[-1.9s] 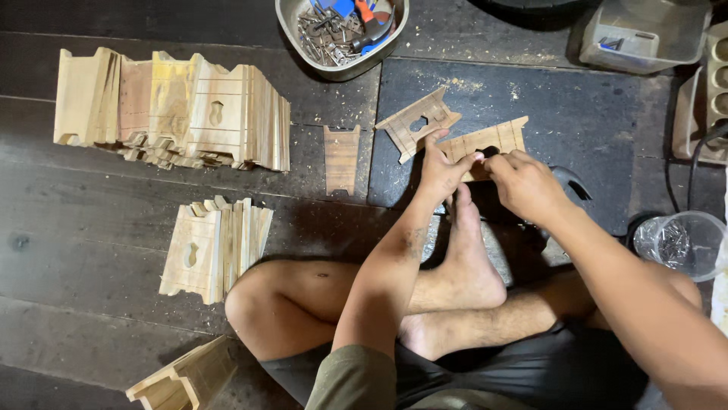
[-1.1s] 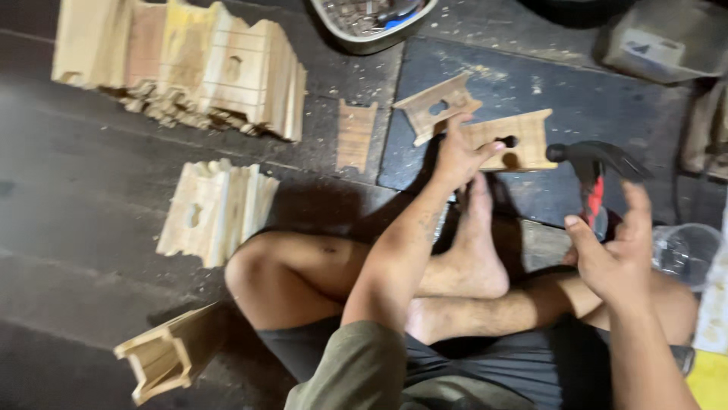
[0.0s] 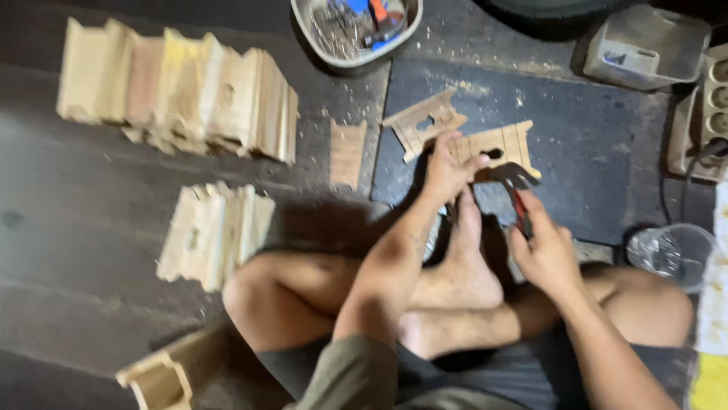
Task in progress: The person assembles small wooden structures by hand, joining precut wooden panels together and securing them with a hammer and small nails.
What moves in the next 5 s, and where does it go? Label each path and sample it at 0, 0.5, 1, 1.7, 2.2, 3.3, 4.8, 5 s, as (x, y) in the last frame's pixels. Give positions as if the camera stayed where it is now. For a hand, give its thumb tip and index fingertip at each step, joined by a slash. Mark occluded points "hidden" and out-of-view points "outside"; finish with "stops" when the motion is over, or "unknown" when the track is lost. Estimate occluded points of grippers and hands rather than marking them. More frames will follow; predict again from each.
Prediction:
claw hammer with red and black handle: (518, 199) (518, 208) (532, 192) (583, 177) (602, 175) stops
joined wooden panel assembly with keyhole cutouts: (494, 153) (497, 155) (492, 151) (526, 133) (539, 173) (571, 176) (515, 168) (518, 168)
plain tapered wooden panel: (347, 154) (347, 154) (347, 154) (347, 154) (347, 154) (479, 184) (478, 147) (478, 147)
left hand: (485, 158)/(456, 136) (490, 158)/(458, 125) (483, 154)/(457, 132) (523, 161)/(508, 141) (539, 235)/(532, 191) (469, 187)/(465, 175) (480, 192)/(483, 178) (482, 191)/(486, 178)
right hand: (510, 229)/(515, 194) (515, 233)/(519, 198) (522, 222)/(528, 190) (576, 178)/(623, 158) (544, 196)/(561, 172) (553, 214)/(599, 171) (535, 198)/(550, 190) (541, 199)/(554, 191)

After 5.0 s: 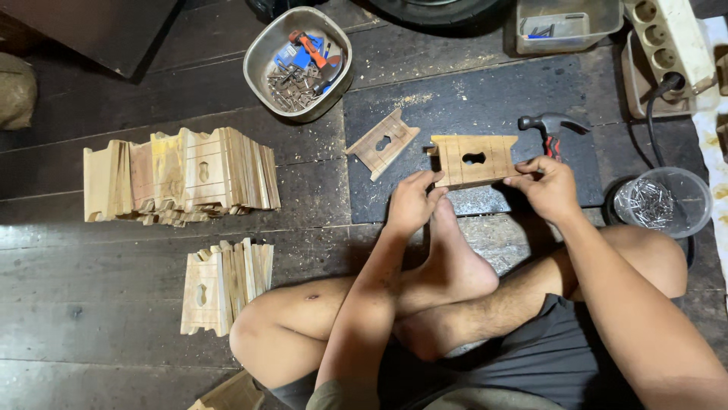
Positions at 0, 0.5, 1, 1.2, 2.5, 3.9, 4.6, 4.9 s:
left hand: (443, 190)/(443, 177) (437, 192)/(439, 177) (436, 194)/(433, 183) (437, 192)/(433, 180) (458, 180)/(462, 176) (479, 193)/(471, 180) stops
right hand: (508, 181)/(518, 171) (505, 185)/(516, 175) (504, 184)/(510, 176) (504, 185)/(510, 177) (493, 179)/(500, 175) (668, 214)/(652, 194) (656, 203)/(663, 209) (662, 208)/(669, 192)

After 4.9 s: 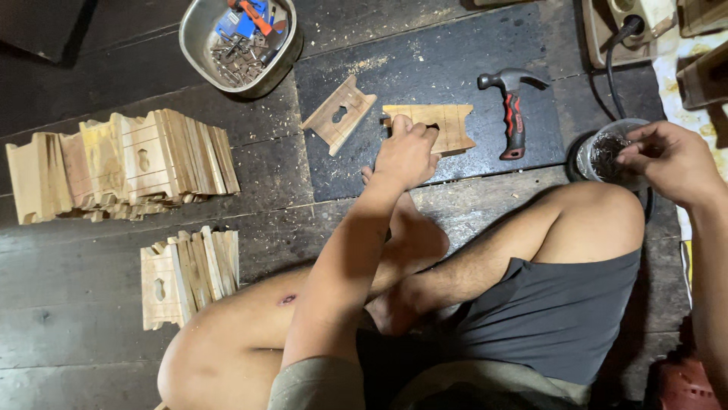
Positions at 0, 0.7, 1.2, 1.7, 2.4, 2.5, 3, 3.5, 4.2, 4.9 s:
claw hammer with red and black handle: (513, 108) (513, 108) (513, 108) (513, 108) (513, 108) (513, 108) (512, 99) (534, 124) (493, 160) (504, 162)
small metal nail: (622, 149) (640, 158) (511, 140) hidden hidden hidden hidden hidden hidden hidden
right hand: (621, 157)/(628, 140) (642, 162)/(659, 138) (518, 147)/(513, 131) (468, 143)/(465, 120) (461, 149)/(454, 134) (460, 151)/(456, 137) (508, 116)/(529, 103) (511, 161)/(538, 127) (482, 190)/(497, 149) (489, 192)/(503, 178)

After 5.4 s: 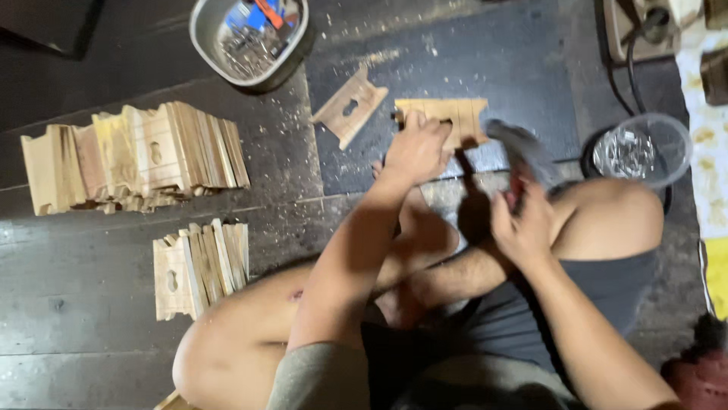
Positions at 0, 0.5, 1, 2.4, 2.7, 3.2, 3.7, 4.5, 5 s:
claw hammer with red and black handle: (519, 165) (520, 159) (507, 159) (501, 168) (488, 164) (505, 161) (529, 125) stops
left hand: (449, 154)/(446, 136) (445, 153)/(446, 138) (444, 154)/(445, 133) (447, 156)/(447, 139) (446, 145)/(443, 142) (446, 159)/(447, 135) (413, 161)/(412, 130) (417, 159)/(410, 149) (419, 159)/(408, 156)
right hand: (498, 193)/(516, 175) (503, 191)/(526, 153) (496, 192)/(510, 159) (488, 196)/(500, 166) (481, 193)/(484, 151) (493, 192)/(507, 147) (631, 141)/(625, 118) (639, 157)/(641, 153) (524, 140)/(535, 138)

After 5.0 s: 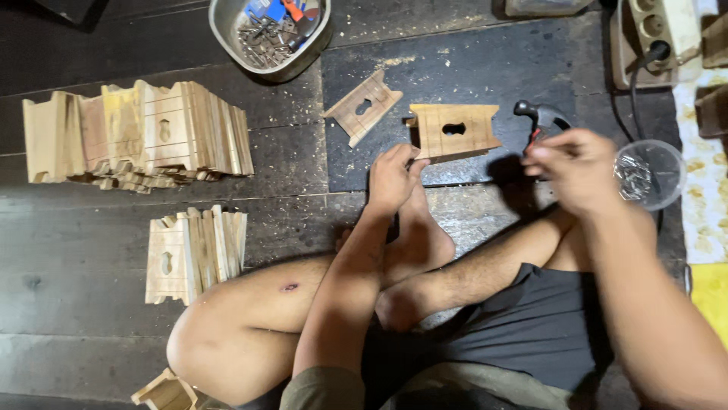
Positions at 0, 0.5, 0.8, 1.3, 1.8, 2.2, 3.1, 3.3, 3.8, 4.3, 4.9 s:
claw hammer with red and black handle: (539, 128) (539, 128) (539, 128) (539, 128) (536, 134) (552, 129) (497, 167) (488, 161) (468, 169) (470, 166) (454, 177)
small metal nail: (528, 153) (437, 149) (436, 151) (430, 155) hidden hidden hidden hidden hidden hidden hidden
right hand: (532, 150)/(542, 149) (440, 146)/(445, 142) (443, 145)/(445, 144) (436, 153)/(435, 153) (506, 162)/(546, 145) (523, 164)/(552, 129) (479, 196)/(491, 190) (477, 192)/(492, 172) (457, 198)/(473, 167) (457, 194)/(474, 170) (456, 206)/(457, 174)

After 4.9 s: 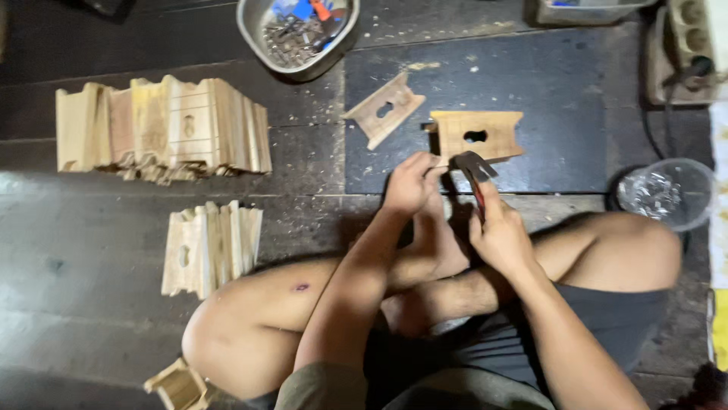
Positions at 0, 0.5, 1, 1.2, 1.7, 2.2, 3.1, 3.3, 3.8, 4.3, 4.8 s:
claw hammer with red and black handle: (477, 187) (564, 157) (557, 149) stops
small metal nail: hidden hidden hidden hidden hidden (664, 179) (683, 186) (688, 185) hidden hidden hidden
left hand: (443, 168)/(439, 167) (451, 163)/(435, 148) (469, 126)/(435, 119) (470, 127)/(440, 121) (469, 129)/(441, 123) (470, 128)/(449, 122) (470, 126)/(438, 118) (469, 127)/(438, 117) (472, 125)/(458, 125) stops
right hand: (475, 214)/(478, 182) (543, 182)/(577, 139) (657, 183)/(654, 163) (641, 193)/(643, 193) (641, 190)/(645, 195) (669, 179)/(672, 189) (688, 190)/(698, 189) (693, 185)/(704, 187) (519, 154)/(522, 149) (489, 154)/(493, 155) (481, 158)/(485, 147)

